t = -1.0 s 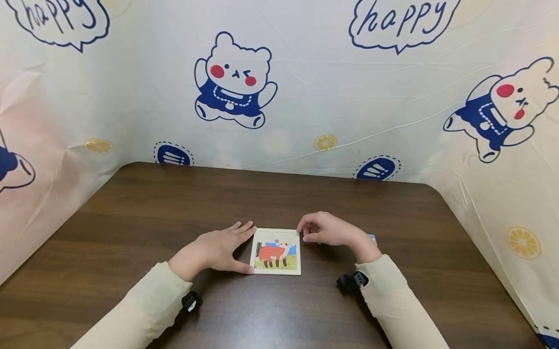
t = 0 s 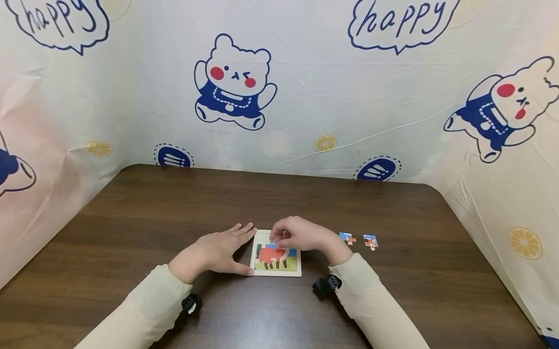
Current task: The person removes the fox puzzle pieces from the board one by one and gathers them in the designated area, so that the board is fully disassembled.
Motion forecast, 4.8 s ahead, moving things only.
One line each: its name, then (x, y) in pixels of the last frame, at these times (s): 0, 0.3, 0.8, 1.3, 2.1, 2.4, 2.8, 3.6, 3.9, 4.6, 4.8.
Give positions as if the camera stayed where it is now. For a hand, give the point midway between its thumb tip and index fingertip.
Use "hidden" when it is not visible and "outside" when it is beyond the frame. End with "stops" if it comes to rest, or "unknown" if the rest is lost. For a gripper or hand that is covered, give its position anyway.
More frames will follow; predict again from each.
red and dark green puzzle piece: (263, 251) (263, 251) (263, 251) (263, 251) (264, 251) (263, 252) (264, 253) (283, 256) (291, 253) (313, 252) (317, 251)
right hand: (266, 244) (262, 247) (261, 251) (260, 251) (259, 249) (259, 249) (260, 250) (277, 252) (285, 251) (308, 249) (313, 249)

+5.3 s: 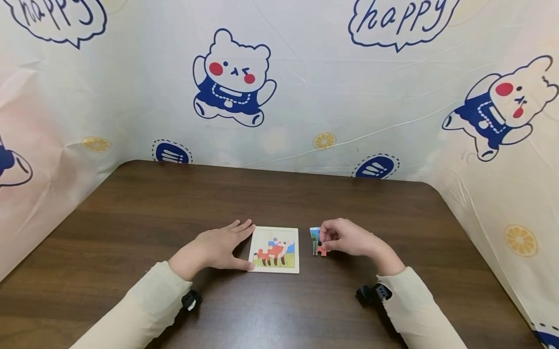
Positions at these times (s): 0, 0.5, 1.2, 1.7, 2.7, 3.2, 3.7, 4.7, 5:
red and blue fox body puzzle piece: (275, 248) (275, 248) (275, 248) (275, 248) (274, 248) (275, 247) (277, 248) (301, 254) (310, 252)
right hand: (315, 246) (317, 244) (291, 242) (277, 242) (269, 244) (268, 241) (269, 241) (292, 245) (300, 244)

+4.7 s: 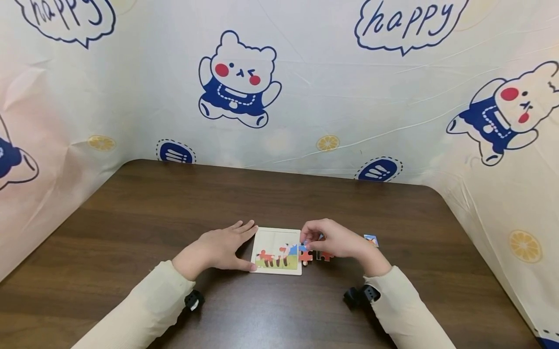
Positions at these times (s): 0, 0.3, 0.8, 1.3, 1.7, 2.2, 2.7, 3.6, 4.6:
red and blue fox body puzzle piece: (305, 255) (314, 253) (327, 254) (341, 255) (347, 256) stops
right hand: (296, 246) (303, 246) (317, 246) (332, 246) (337, 248) (340, 244) (317, 244) (288, 243) (281, 249)

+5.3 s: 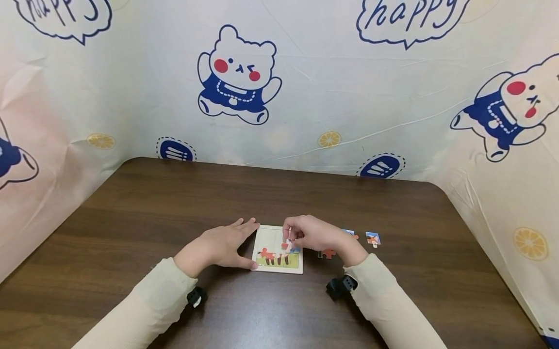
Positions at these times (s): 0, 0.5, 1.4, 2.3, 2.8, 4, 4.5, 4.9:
fox face puzzle piece: (291, 246) (296, 248) (312, 253) (338, 256) (355, 256) (378, 255) stops
right hand: (281, 244) (285, 245) (300, 250) (328, 251) (343, 253) (366, 250) (366, 247) (343, 242)

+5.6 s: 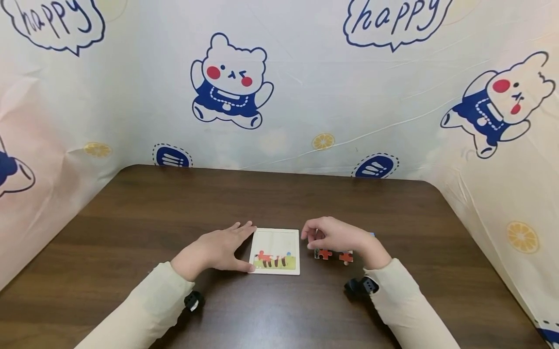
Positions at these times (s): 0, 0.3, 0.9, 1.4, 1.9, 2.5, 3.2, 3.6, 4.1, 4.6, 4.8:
fox tail and grass puzzle piece: (261, 260) (261, 260) (261, 260) (261, 260) (261, 260) (261, 257) (261, 257) (260, 256) (272, 256) (285, 255) (291, 255)
right hand: (299, 245) (285, 247) (265, 252) (258, 256) (259, 256) (256, 256) (255, 254) (254, 253) (266, 251) (279, 249) (284, 249)

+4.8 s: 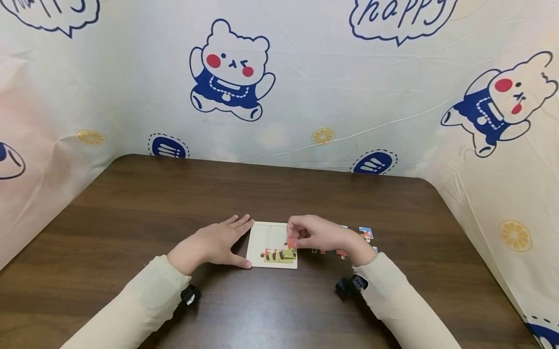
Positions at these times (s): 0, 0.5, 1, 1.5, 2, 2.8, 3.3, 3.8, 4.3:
fox tail and grass puzzle piece: (290, 250) (306, 252) (318, 257) (321, 264) stops
right hand: (283, 244) (300, 247) (312, 252) (313, 259) (314, 259) (293, 253) (277, 251) (267, 251) (266, 255)

